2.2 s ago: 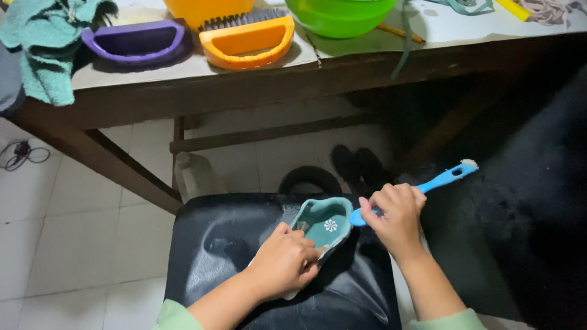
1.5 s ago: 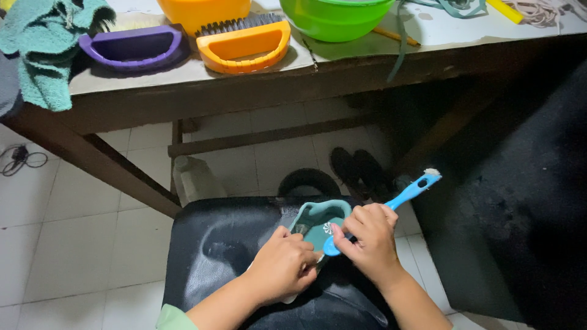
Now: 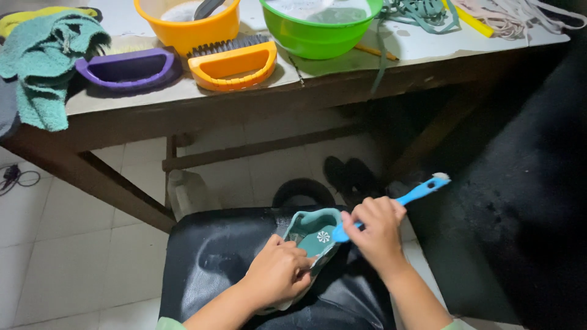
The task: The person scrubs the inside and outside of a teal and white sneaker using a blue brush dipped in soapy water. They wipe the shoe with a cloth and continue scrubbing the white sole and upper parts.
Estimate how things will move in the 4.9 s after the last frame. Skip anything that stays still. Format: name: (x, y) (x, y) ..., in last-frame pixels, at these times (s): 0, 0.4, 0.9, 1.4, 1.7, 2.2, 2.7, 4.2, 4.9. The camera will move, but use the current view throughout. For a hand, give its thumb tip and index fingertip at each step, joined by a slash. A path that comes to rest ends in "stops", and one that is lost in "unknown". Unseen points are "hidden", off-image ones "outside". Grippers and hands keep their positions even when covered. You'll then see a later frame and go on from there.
blue long-handled brush: (394, 205) (386, 212) (383, 214) (385, 214) (370, 221) (396, 201) (368, 220) (363, 224) (402, 206)
left hand: (309, 271)/(302, 278) (310, 272)/(306, 275) (308, 272)/(304, 277) (307, 272)/(305, 277) (306, 274)/(298, 277) (309, 274)/(306, 278) (309, 275)/(297, 280) (308, 275)/(299, 281) (308, 276)/(324, 260)
right hand: (344, 217)/(354, 228) (338, 225)/(349, 236) (335, 226)/(346, 238) (337, 226)/(347, 238) (322, 237)/(337, 249) (348, 213)/(355, 223) (321, 237)/(333, 248) (321, 239)/(332, 250) (353, 214)/(359, 223)

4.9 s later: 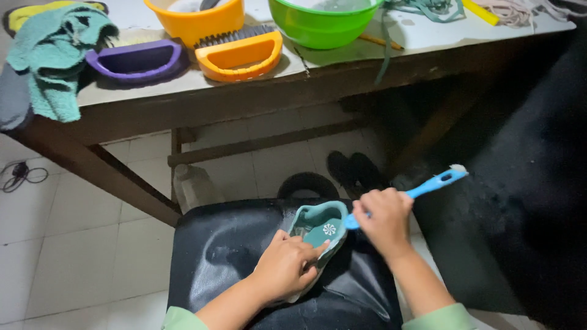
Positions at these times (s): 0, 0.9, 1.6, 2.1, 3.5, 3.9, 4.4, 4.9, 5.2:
teal and white sneaker: (312, 238) (308, 237) (308, 238) (308, 238) (312, 237) (310, 237) (310, 237) (309, 238) (300, 242)
blue long-handled brush: (406, 195) (388, 206) (369, 219) (359, 225) (384, 216) (384, 213) (365, 227) (396, 216) (406, 206)
left hand: (314, 265)/(330, 250) (308, 265)/(330, 244) (313, 268)/(319, 261) (308, 271)/(327, 252) (316, 263)/(309, 267) (314, 264)/(329, 244) (311, 271)/(327, 254) (306, 270)/(331, 248) (292, 272)/(321, 253)
right hand: (357, 204)/(364, 213) (346, 210)/(355, 222) (333, 221)/(346, 235) (334, 219)/(345, 234) (335, 225)/(347, 242) (351, 212)/(356, 225) (339, 219)/(349, 234) (367, 201)/(374, 215) (368, 196)/(378, 212)

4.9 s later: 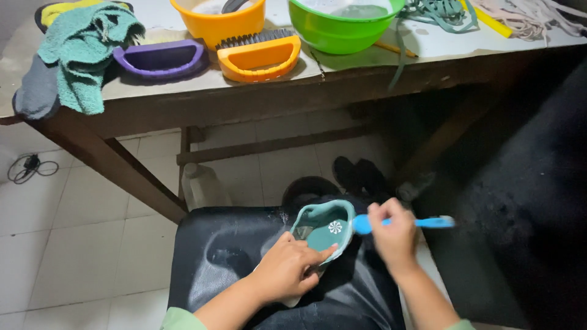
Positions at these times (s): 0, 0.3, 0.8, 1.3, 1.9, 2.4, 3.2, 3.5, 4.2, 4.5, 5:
teal and white sneaker: (316, 240) (307, 244) (302, 244) (302, 241) (304, 241) (305, 243) (299, 241) (297, 247) (292, 251) (290, 252) (295, 254)
blue long-handled brush: (404, 223) (414, 214) (394, 204) (376, 204) (382, 199) (414, 179) (385, 211) (376, 210) (405, 205) (394, 209) (354, 229)
left hand: (312, 273)/(338, 252) (299, 273)/(328, 256) (295, 273)/(320, 263) (295, 272)/(319, 264) (296, 273)/(320, 268) (300, 275)/(320, 268) (290, 264)/(316, 256) (286, 261)/(313, 255) (280, 258)/(306, 254) (281, 258)/(301, 247) (286, 257)/(315, 248)
right hand: (374, 207)/(381, 222) (376, 202)/(386, 218) (356, 201)/(362, 213) (339, 220)/(351, 230) (340, 213)/(350, 225) (367, 188)/(371, 198) (351, 209)/(361, 224) (347, 210)/(354, 222) (359, 211)/(366, 214) (352, 212)/(363, 221) (331, 217)/(343, 232)

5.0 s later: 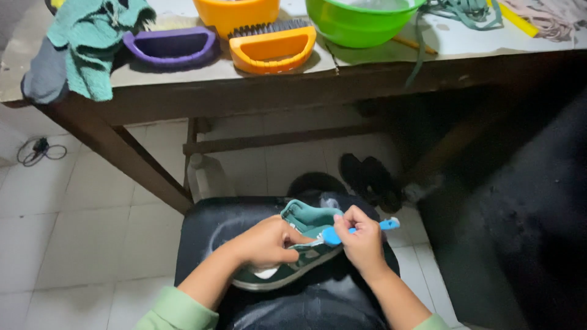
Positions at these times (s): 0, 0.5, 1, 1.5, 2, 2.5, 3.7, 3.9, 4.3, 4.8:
teal and white sneaker: (301, 253) (303, 255) (307, 255) (309, 253) (307, 255) (305, 256) (292, 234) (287, 231) (278, 222) (277, 200)
blue long-handled brush: (361, 230) (361, 231) (394, 207) (383, 213) (403, 209) (361, 241) (323, 218) (329, 205) (343, 164) outside
left hand: (291, 256)/(321, 248) (295, 257)/(323, 249) (303, 261)/(327, 253) (310, 261)/(302, 256) (305, 265)/(328, 252) (301, 263)/(330, 254) (288, 235)/(310, 221) (281, 229)/(303, 214) (265, 219)/(293, 206) (265, 203)/(290, 186)
right hand: (337, 217)/(349, 233) (337, 219)/(349, 235) (350, 214)/(360, 226) (338, 218)/(352, 233) (361, 218)/(366, 226) (339, 229)/(349, 246) (325, 240)/(327, 224) (338, 233)/(337, 215) (372, 187)/(364, 166) (494, 32)/outside

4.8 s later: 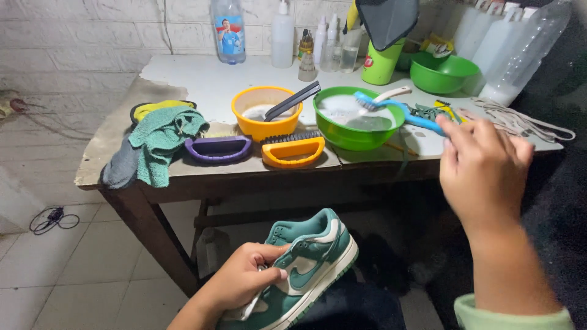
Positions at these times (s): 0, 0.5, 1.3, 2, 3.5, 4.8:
teal and white sneaker: (295, 271) (300, 274) (245, 271) (202, 263) (208, 273) outside
blue long-handled brush: (417, 120) (389, 118) stops
yellow and gray cloth: (124, 156) (124, 156) (124, 156) (147, 136) outside (345, 325)
left hand: (285, 274)/(306, 258) (282, 286)/(310, 266) (225, 291)/(245, 268) (148, 279)/(195, 264) (195, 286)/(218, 267) (316, 329)/outside
right hand: (456, 145)/(438, 120) (399, 135)/(378, 116) (200, 182)/(191, 154) (162, 125)/(176, 128) (269, 11)/outside outside/(329, 314)

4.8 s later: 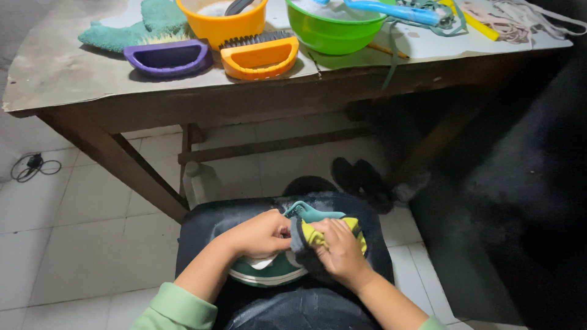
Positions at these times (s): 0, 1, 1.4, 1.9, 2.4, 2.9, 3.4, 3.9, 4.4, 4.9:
teal and white sneaker: (283, 261) (292, 223) (294, 238) (300, 223) (282, 199) (282, 208) (283, 219) (278, 223) (242, 225) (184, 212)
yellow and gray cloth: (326, 238) (374, 204) (344, 226) (330, 226) (340, 229) (310, 238) (305, 246) (303, 251) (257, 247) (133, 170)
left hand: (296, 243)/(279, 245) (275, 234)/(301, 232) (298, 239)/(316, 238) (295, 223)/(303, 213) (241, 193)/(277, 181) (242, 180)/(285, 177) (256, 183)/(290, 196) (257, 179)/(297, 186) (224, 186)/(270, 193) (190, 187)/(233, 193)
right hand: (311, 244)/(309, 230) (380, 211)/(368, 197) (364, 218)/(356, 210) (318, 240)/(345, 239) (368, 223)/(368, 255) (305, 252)/(310, 246) (303, 275)/(309, 255) (295, 280)/(305, 259) (252, 273)/(263, 253) (139, 192)/(148, 174)

